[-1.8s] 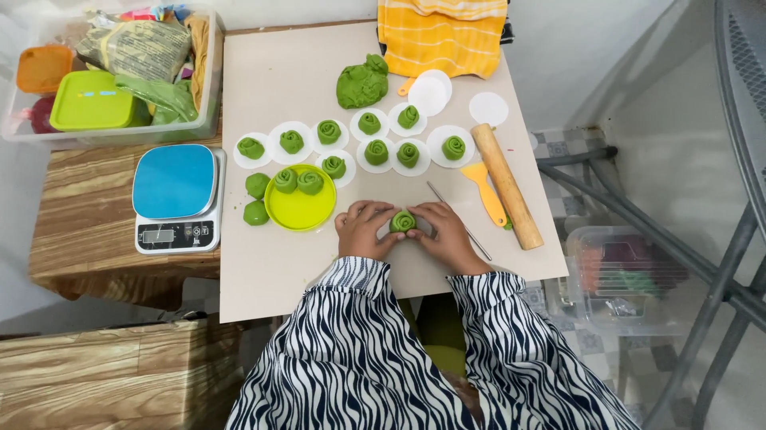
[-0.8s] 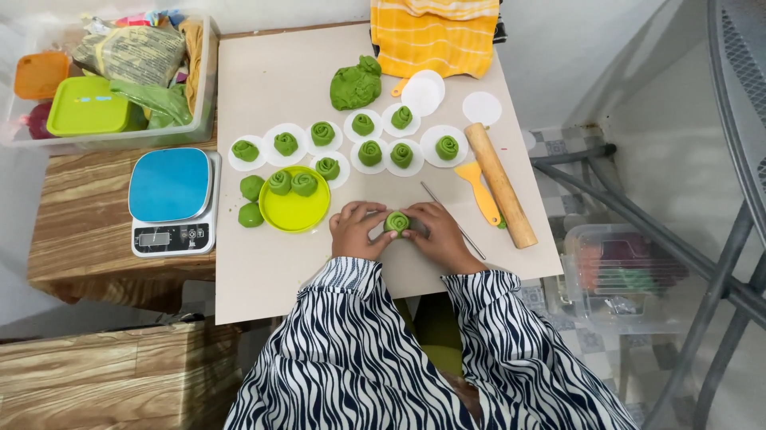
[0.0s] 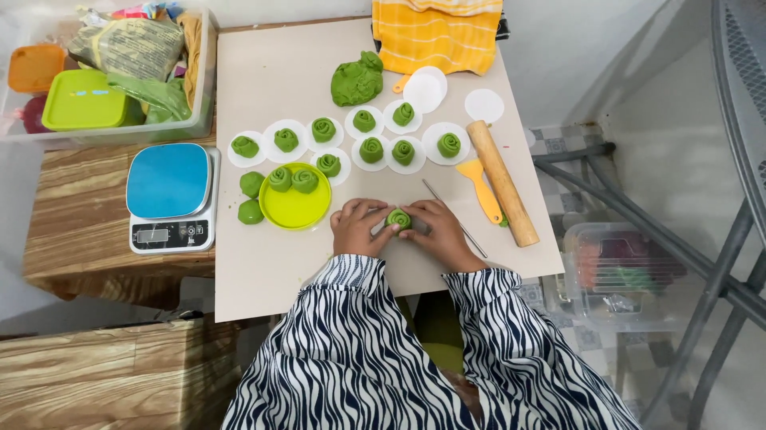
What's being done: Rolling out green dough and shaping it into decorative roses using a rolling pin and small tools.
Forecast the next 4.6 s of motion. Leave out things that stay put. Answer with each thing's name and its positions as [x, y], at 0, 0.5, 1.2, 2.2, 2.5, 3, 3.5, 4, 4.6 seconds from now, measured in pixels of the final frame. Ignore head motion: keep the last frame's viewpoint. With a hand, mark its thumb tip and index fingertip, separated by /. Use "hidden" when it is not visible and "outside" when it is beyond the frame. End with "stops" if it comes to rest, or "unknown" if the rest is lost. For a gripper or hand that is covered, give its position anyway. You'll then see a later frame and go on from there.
green dough rose: [399, 220] [398, 221] [398, 222] [398, 221] [397, 221] [397, 221] [392, 217] [324, 202] [275, 200]
orange plastic dough scraper: [480, 189] [480, 189] [473, 181] [428, 233] [432, 228] [426, 229] [416, 228] [356, 209] [293, 192]
left hand: [395, 227]/[394, 209] [397, 237]/[393, 211] [397, 236]/[392, 210] [396, 230]/[392, 203] [392, 228]/[393, 204] [392, 230]/[392, 205] [388, 227]/[386, 201] [332, 212]/[312, 186] [287, 208]/[254, 189]
right hand: [399, 234]/[402, 209] [408, 222]/[412, 200] [477, 199]/[479, 189] [439, 238]/[434, 232] [445, 233]/[439, 228] [437, 233]/[432, 228] [423, 229]/[415, 221] [363, 218]/[361, 201] [299, 193]/[300, 180]

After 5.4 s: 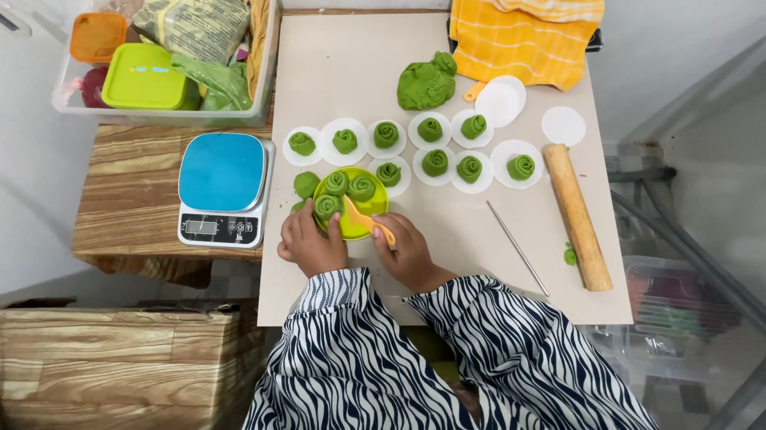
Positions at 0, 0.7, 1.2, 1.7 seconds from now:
orange plastic dough scraper: [365, 222] [357, 216] [352, 212] [346, 213]
left hand: [336, 216]/[310, 202] [314, 222]/[299, 206] stops
right hand: [375, 234]/[374, 214] [366, 239]/[360, 221] [364, 240]/[358, 223] [364, 242]/[353, 224]

